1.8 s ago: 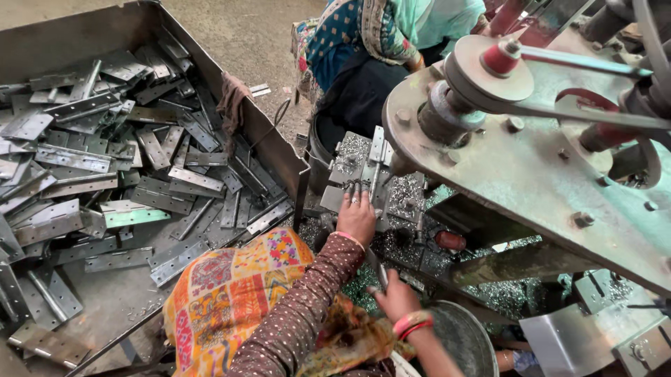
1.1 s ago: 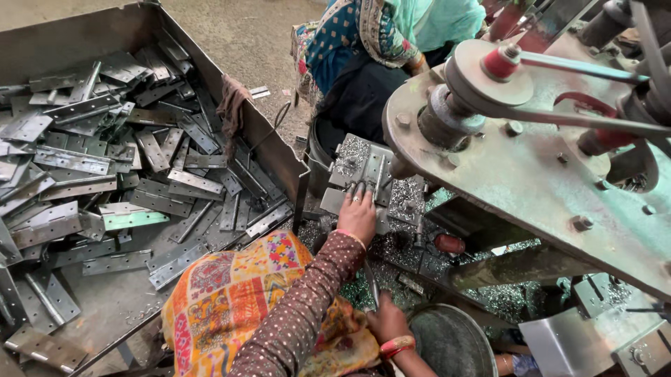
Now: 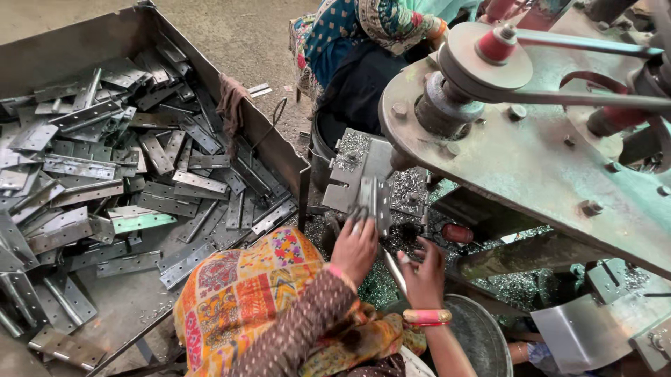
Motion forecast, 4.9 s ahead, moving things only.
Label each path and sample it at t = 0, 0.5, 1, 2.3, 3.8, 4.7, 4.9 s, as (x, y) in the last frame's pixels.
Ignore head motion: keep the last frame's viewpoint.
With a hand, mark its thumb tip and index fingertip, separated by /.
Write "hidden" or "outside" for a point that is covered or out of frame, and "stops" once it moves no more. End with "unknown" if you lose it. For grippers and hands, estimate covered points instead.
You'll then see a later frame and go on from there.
steel hinge with holes: (373, 207) (352, 219) (369, 207) (372, 190) (380, 162) stops
steel hinge with holes: (188, 266) (188, 266) (188, 266) (188, 266) (188, 266) (183, 248) (245, 202)
metal drill press lever: (395, 272) (395, 272) (395, 272) (377, 291) (398, 272) (396, 269) (391, 270)
left hand: (375, 238)/(372, 221) (392, 211)/(389, 202) (372, 230)/(366, 213) (366, 217)/(363, 207) (336, 213)/(334, 207) (179, 244)/(183, 229) (244, 209)/(244, 190)
right hand: (401, 251)/(421, 235) (418, 256)/(440, 242) (411, 255)/(430, 240) (371, 303)/(387, 289) (388, 286)/(402, 270) (390, 281)/(402, 266) (383, 285)/(397, 272)

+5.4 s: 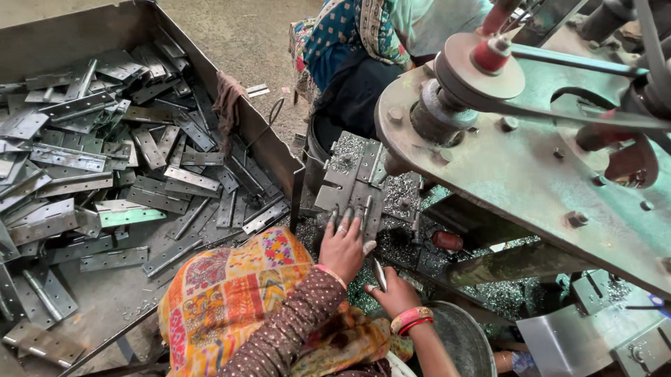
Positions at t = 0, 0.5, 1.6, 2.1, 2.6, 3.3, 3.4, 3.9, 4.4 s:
steel hinge with holes: (364, 212) (364, 203) (367, 187) (372, 173) (371, 168) (370, 165) (372, 159) (367, 221) (346, 212)
metal drill press lever: (380, 274) (373, 281) (372, 290) (373, 286) (376, 274) (370, 288) (372, 282) (389, 281) (389, 281)
left hand: (374, 242)/(361, 223) (362, 214)/(362, 201) (362, 215)/(359, 205) (371, 205)/(367, 196) (366, 197)/(365, 191) (365, 195)/(366, 188) (365, 195)/(366, 189) (365, 251)/(365, 234) (381, 213)/(377, 202)
right hand: (365, 287)/(384, 276) (363, 297)/(383, 285) (361, 307)/(378, 298) (365, 301)/(382, 292) (366, 293)/(386, 284) (361, 303)/(378, 297) (362, 300)/(379, 294) (399, 259)/(422, 246) (409, 262)/(433, 250)

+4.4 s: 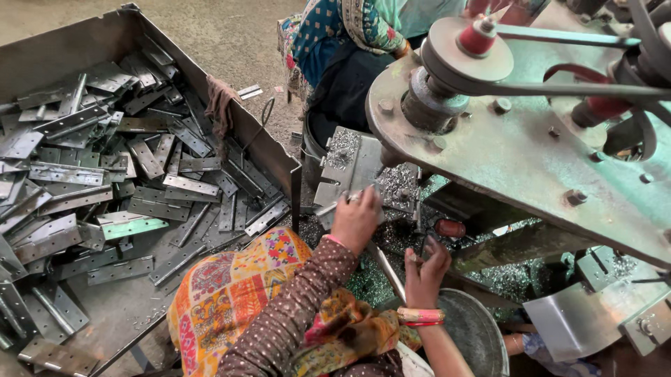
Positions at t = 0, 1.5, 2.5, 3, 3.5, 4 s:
steel hinge with holes: (341, 207) (363, 185) (367, 162) stops
metal drill press lever: (390, 274) (373, 283) (381, 263) (387, 270) (389, 256) (378, 255)
left hand: (377, 206)/(372, 195) (365, 208)/(357, 196) (361, 198)/(360, 194) (311, 193)/(312, 180) (174, 272)/(169, 253) (173, 275)/(169, 255)
right hand: (409, 253)/(431, 240) (369, 293)/(383, 289) (372, 279)/(391, 270) (381, 279)/(395, 266) (390, 265)/(403, 248) (381, 262)/(393, 248)

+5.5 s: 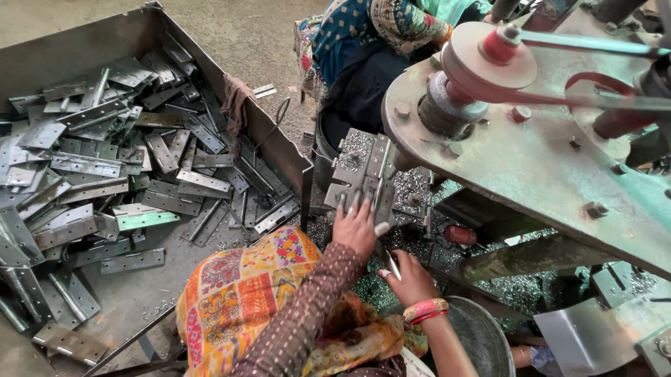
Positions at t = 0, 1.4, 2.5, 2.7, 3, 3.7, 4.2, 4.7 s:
steel hinge with holes: (375, 201) (381, 179) (378, 163) (376, 178) (378, 221) (348, 201) (378, 196) (377, 188)
metal drill press lever: (392, 266) (392, 265) (384, 278) (390, 263) (403, 278) (403, 278) (391, 273) (392, 261)
left hand: (386, 225)/(369, 208) (373, 221)/(373, 206) (373, 186)/(373, 182) (376, 212)/(373, 210) (372, 249)/(374, 235) (373, 219)/(352, 205) (381, 215)/(369, 202) (372, 215)/(370, 203)
right hand: (381, 271)/(395, 252) (380, 287)/(400, 276) (374, 293)/(393, 283) (391, 261)/(410, 244) (417, 252)/(436, 240) (417, 255)/(432, 243) (386, 284)/(404, 262) (380, 286)/(400, 274)

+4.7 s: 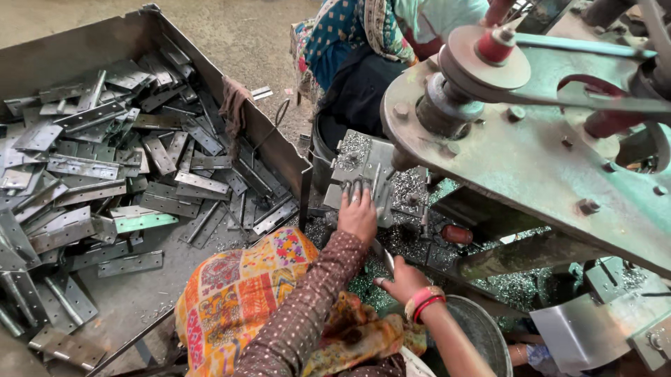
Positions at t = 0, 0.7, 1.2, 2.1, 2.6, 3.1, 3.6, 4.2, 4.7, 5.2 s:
steel hinge with holes: (375, 188) (380, 173) (382, 168) (375, 167) (375, 167) (375, 167) (375, 167) (375, 167) hidden hidden
steel hinge with holes: (145, 220) (145, 220) (145, 220) (145, 220) (154, 221) (163, 212) (242, 212) (368, 215) (374, 198) (374, 198)
left hand: (370, 216)/(368, 204) (375, 216)/(374, 201) (377, 204)/(376, 199) (197, 240)/(196, 241) (139, 219)/(128, 209) (158, 224)/(159, 218) (225, 221)/(229, 202) (374, 244)/(363, 228) (369, 222)/(365, 210) (368, 217)/(367, 204)

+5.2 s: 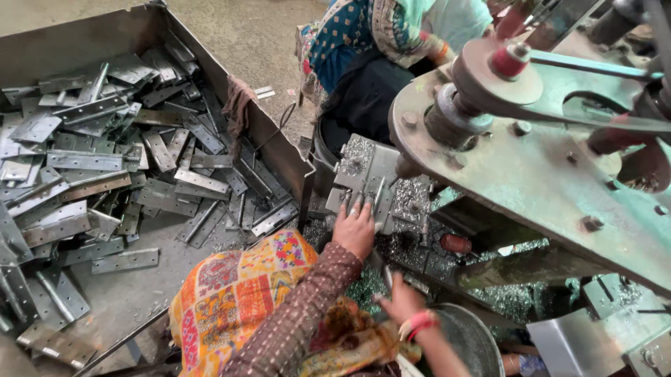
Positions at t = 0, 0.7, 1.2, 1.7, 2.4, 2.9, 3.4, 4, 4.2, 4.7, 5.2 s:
steel hinge with holes: (377, 200) (382, 182) (380, 181) (379, 164) (385, 240) (341, 205) (374, 201) (375, 189) (374, 190) (378, 177) (379, 177)
metal drill press lever: (388, 278) (388, 268) (383, 282) (377, 286) (397, 281) (397, 281) (389, 276) (387, 271) (376, 290) (379, 279) (385, 271)
left hand: (371, 219)/(371, 206) (377, 219)/(373, 211) (374, 213)/(373, 207) (369, 200)/(370, 197) (381, 248)/(377, 241) (370, 228)/(353, 208) (370, 228)/(366, 217) (372, 215)/(369, 206) stops
right hand: (377, 291)/(396, 278) (378, 290)/(397, 280) (373, 298)/(392, 287) (367, 301)/(384, 291) (421, 260)/(438, 248) (416, 261)/(430, 249) (383, 285)/(400, 265) (376, 292)/(395, 278) (369, 304)/(386, 296) (371, 294)/(389, 283) (373, 294)/(393, 281)

